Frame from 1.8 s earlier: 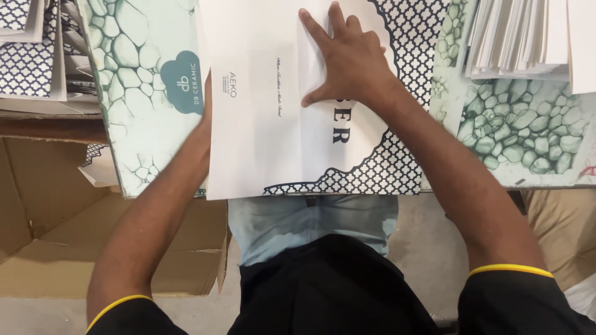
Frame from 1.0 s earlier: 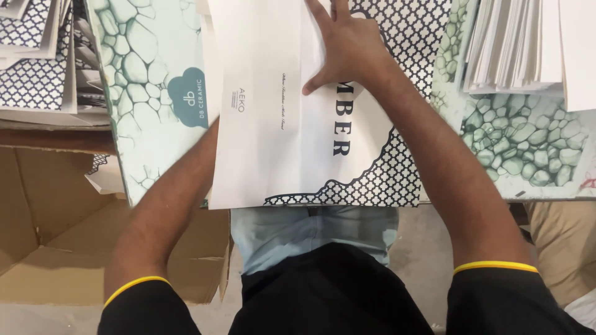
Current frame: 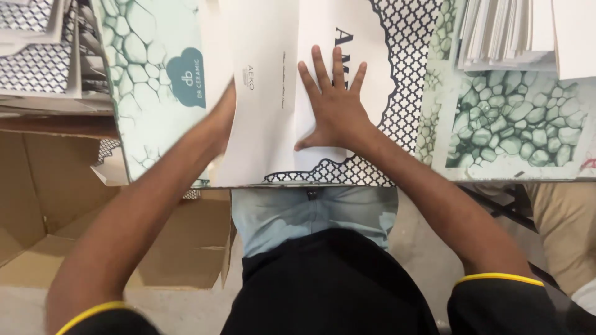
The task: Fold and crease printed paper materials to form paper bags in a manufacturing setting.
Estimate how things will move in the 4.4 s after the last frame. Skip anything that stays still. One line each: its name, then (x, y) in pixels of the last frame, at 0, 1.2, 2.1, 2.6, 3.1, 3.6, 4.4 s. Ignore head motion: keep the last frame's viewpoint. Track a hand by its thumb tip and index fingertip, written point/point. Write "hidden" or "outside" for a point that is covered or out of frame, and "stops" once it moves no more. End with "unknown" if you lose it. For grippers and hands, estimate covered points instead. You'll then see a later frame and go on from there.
white AMBER paper bag with navy lattice pattern: (319, 88) (317, 89) (315, 123) (309, 180) (316, 177) (324, 171) (335, 172)
left hand: (256, 65)/(290, 72) (291, 42)/(304, 31) (311, 97)/(287, 61) (200, 148)/(214, 117) (298, 92)/(345, 37) (309, 92)/(336, 46) (302, 93)/(313, 82)
right hand: (300, 151)/(304, 62) (320, 95)/(313, 75) (286, 16)/(281, 5) (312, 80)/(302, 68) (332, 78)/(319, 71) (349, 76)/(331, 68) (347, 73)/(317, 67)

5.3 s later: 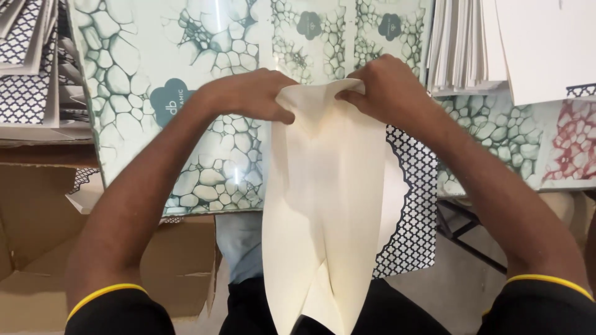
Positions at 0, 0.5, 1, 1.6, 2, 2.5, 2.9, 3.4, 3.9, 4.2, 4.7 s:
white AMBER paper bag with navy lattice pattern: (343, 200) (345, 202) (342, 199) (335, 190) (329, 179) (330, 176) (335, 174) (322, 182) (311, 173) (319, 171) (304, 172)
left hand: (295, 123)/(301, 106) (280, 71)/(286, 104) (277, 59)/(296, 80) (311, 154)/(324, 117) (317, 136)/(333, 100) (317, 137)/(342, 99) (318, 132)/(335, 97) (309, 126)/(332, 88) (325, 137)/(319, 91) (313, 129)/(297, 89) (311, 121)/(323, 84)
right hand: (343, 99)/(342, 88) (345, 101)/(348, 87) (345, 99)/(353, 85) (349, 91)/(363, 80) (357, 86)/(375, 75) (367, 82)/(381, 69) (370, 82)/(384, 76) (360, 94)/(374, 90) (329, 84)/(340, 81) (334, 79)/(343, 77) (327, 82)/(331, 83)

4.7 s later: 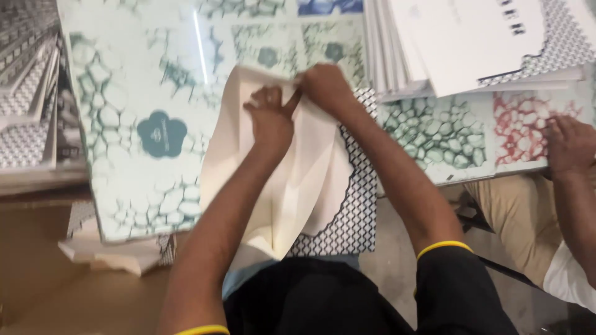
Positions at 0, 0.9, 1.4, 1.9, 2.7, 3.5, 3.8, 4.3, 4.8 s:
white AMBER paper bag with navy lattice pattern: (291, 167) (280, 165) (279, 167) (279, 165) (277, 160) (279, 117) (281, 114) (271, 107) (274, 111)
left hand: (291, 122)/(297, 89) (273, 130)/(263, 92) (271, 133)/(257, 100) (271, 112)/(275, 92) (265, 196)/(271, 153) (236, 210)/(234, 185) (254, 200)/(252, 182) (261, 197)/(274, 171) (269, 194)/(248, 183)
right hand: (299, 86)/(303, 87) (280, 85)/(280, 80) (280, 77)/(278, 77) (277, 80)/(278, 77) (284, 71)/(272, 65) (276, 222)/(288, 162) (270, 209)/(284, 160) (276, 202)/(274, 176) (281, 200)/(273, 172)

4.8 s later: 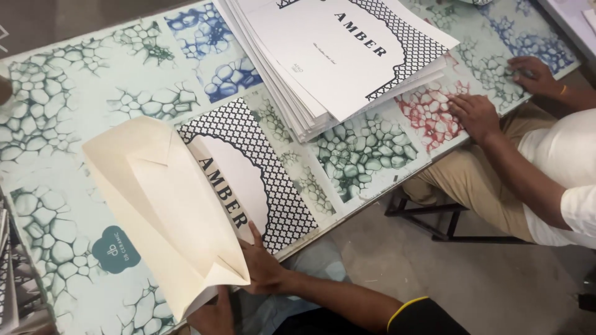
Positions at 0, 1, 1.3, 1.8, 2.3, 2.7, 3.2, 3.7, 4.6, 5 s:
white AMBER paper bag with navy lattice pattern: (202, 200) (202, 193) (200, 193) (204, 192) (208, 188) (209, 190) (212, 193) (196, 185) (188, 176) (201, 175)
left hand: (223, 278)/(200, 275) (212, 283)/(171, 270) (207, 281)/(218, 255) (220, 280)/(225, 254) (219, 275)/(177, 269) (208, 274)/(187, 271) (208, 290)/(180, 277) (203, 285)/(214, 261) (211, 281)/(215, 257) (212, 278)/(214, 271)
right hand: (231, 278)/(216, 254) (232, 274)/(217, 248) (233, 275)/(220, 245) (242, 268)/(235, 255) (236, 264)/(214, 248) (230, 272)/(230, 263) (242, 283)/(246, 278) (237, 270)/(241, 270) (257, 251)/(258, 252) (258, 256)/(258, 254)

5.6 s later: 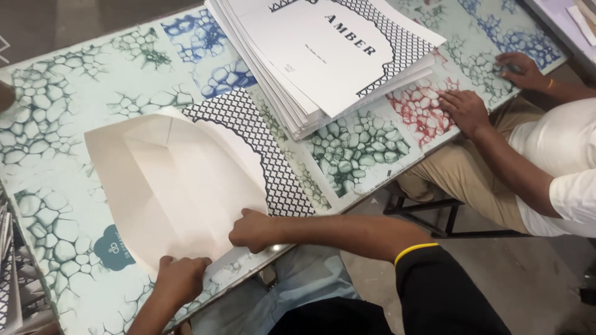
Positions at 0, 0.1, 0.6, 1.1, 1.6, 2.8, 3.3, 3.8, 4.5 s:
white AMBER paper bag with navy lattice pattern: (198, 184) (202, 187) (201, 179) (201, 182) (201, 188) (203, 184) (201, 184) (196, 185) (185, 192)
left hand: (193, 277)/(207, 271) (195, 274)/(205, 268) (222, 256)/(201, 235) (221, 242)/(205, 215) (218, 237)/(204, 212) (220, 230)/(193, 208) (222, 228)/(196, 206) (231, 228)/(203, 204) (224, 231)/(214, 212)
right hand: (253, 244)/(250, 245) (254, 244)/(249, 243) (224, 245)/(216, 218) (220, 234)/(210, 205) (225, 243)/(213, 210) (228, 254)/(209, 218) (228, 255)/(208, 216) (229, 258)/(210, 224) (238, 225)/(229, 202)

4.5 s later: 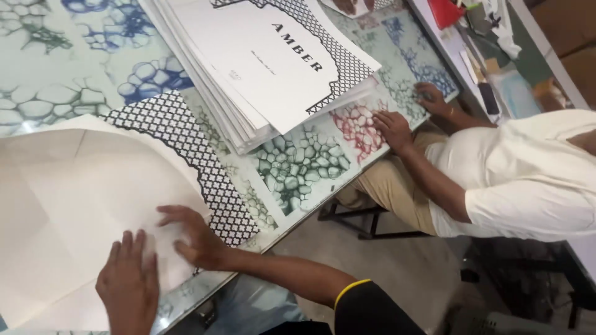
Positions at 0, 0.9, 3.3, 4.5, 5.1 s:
white AMBER paper bag with navy lattice pattern: (107, 214) (136, 263) (137, 231) (163, 236) (157, 233)
left hand: (159, 257)/(147, 236) (189, 306)/(157, 277) (141, 325)/(119, 327) (163, 298)/(133, 279) (135, 250)/(107, 230)
right hand: (177, 248)/(166, 223) (106, 185)/(94, 182) (75, 197)/(41, 175) (54, 202)/(60, 175) (57, 195)/(32, 173)

